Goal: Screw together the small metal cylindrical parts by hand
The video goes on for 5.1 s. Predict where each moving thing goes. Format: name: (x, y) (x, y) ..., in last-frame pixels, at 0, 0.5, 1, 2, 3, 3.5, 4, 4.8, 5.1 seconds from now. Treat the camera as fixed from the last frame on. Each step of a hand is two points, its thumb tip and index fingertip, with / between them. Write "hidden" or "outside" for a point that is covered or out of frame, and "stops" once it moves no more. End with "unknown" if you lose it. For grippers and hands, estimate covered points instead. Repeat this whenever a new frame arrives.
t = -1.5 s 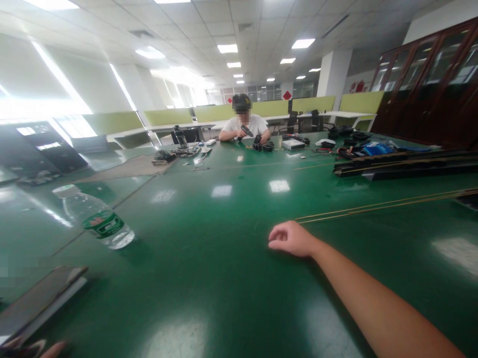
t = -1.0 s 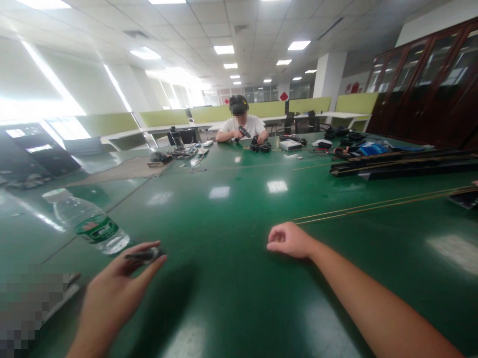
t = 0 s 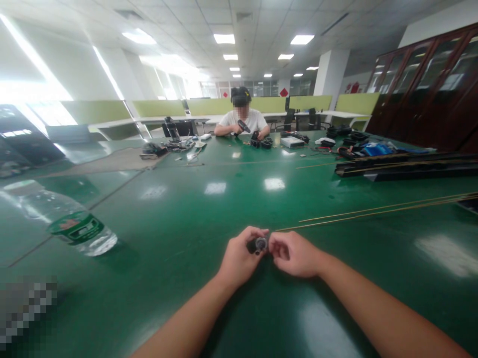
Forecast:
small metal cylindrical part with dark shaft: (259, 244) (261, 242) (260, 235) (263, 239) (263, 239) (262, 238) (261, 236) (242, 223) (222, 218)
left hand: (266, 247)/(265, 239) (266, 246)/(267, 235) (266, 242)/(267, 228) (266, 246)/(267, 232) (266, 245)/(266, 233) (265, 243)/(265, 232) (265, 242)/(264, 231) (248, 225)/(242, 222) (230, 223)/(223, 217)
right hand: (280, 262)/(274, 257) (277, 262)/(272, 254) (278, 253)/(275, 249) (274, 246)/(269, 240) (276, 243)/(272, 241) (277, 242)/(273, 240) (278, 240)/(277, 237) (294, 216)/(295, 225) (284, 227)/(289, 236)

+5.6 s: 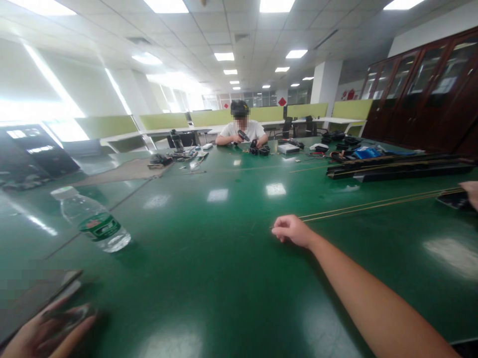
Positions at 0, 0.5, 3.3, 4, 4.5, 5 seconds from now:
small metal cylindrical part with dark shaft: (174, 252) (72, 328) (72, 328) (181, 260) (220, 236) (256, 231)
right hand: (271, 231)/(276, 233) (272, 235)/(276, 235) (273, 236)/(273, 234) (273, 237)/(273, 234) (270, 239)/(267, 232) (263, 245)/(256, 227)

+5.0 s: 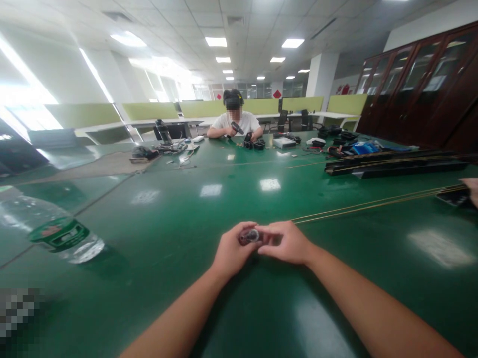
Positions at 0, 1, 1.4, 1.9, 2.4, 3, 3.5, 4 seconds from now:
right hand: (260, 252)/(252, 231) (262, 251)/(253, 232) (263, 250)/(257, 238) (268, 244)/(261, 230) (268, 243)/(262, 237) (268, 241)/(264, 239) (268, 241)/(266, 238) (270, 237)/(268, 235)

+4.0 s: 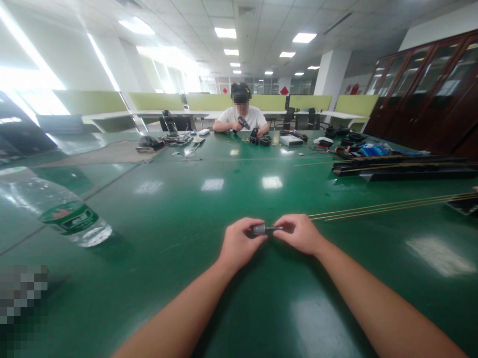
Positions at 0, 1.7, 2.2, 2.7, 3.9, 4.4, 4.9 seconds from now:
small metal cylindrical part with dark shaft: (261, 230) (213, 228) (151, 271) outside hidden hidden (178, 252)
left hand: (265, 236)/(264, 224) (224, 236)/(216, 226) unknown

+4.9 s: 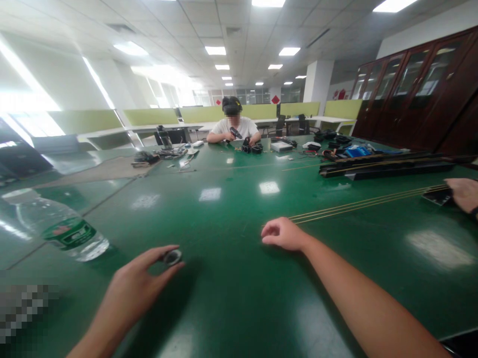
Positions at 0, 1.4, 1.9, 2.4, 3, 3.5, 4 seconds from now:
small metal cylindrical part with dark shaft: (172, 258) (250, 224) (247, 223) stops
left hand: (195, 259)/(191, 246) (261, 237)/(257, 230) (256, 235)/(254, 225) (254, 235)/(253, 223) (256, 235)/(252, 226) (255, 234)/(252, 224) (254, 232)/(250, 222)
right hand: (264, 243)/(263, 239) (263, 243)/(265, 239) (264, 238)/(261, 238) (262, 237)/(257, 225) (263, 234)/(259, 230) (261, 232)/(260, 230) (264, 229)/(264, 228)

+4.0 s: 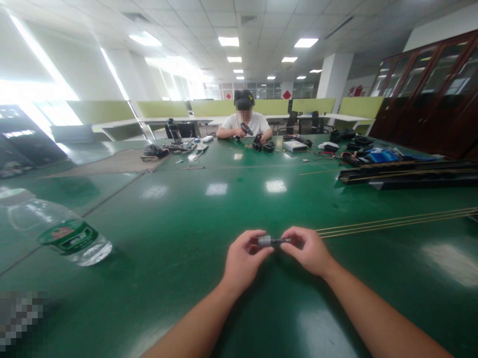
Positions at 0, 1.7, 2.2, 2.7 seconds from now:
small metal cylindrical part with dark shaft: (266, 241) (232, 234) (171, 281) outside
left hand: (272, 248)/(266, 235) (248, 232)/(237, 220) unknown
right hand: (283, 245)/(282, 243) (291, 231)/(295, 248) (281, 247)/(290, 257) (278, 257)/(281, 256)

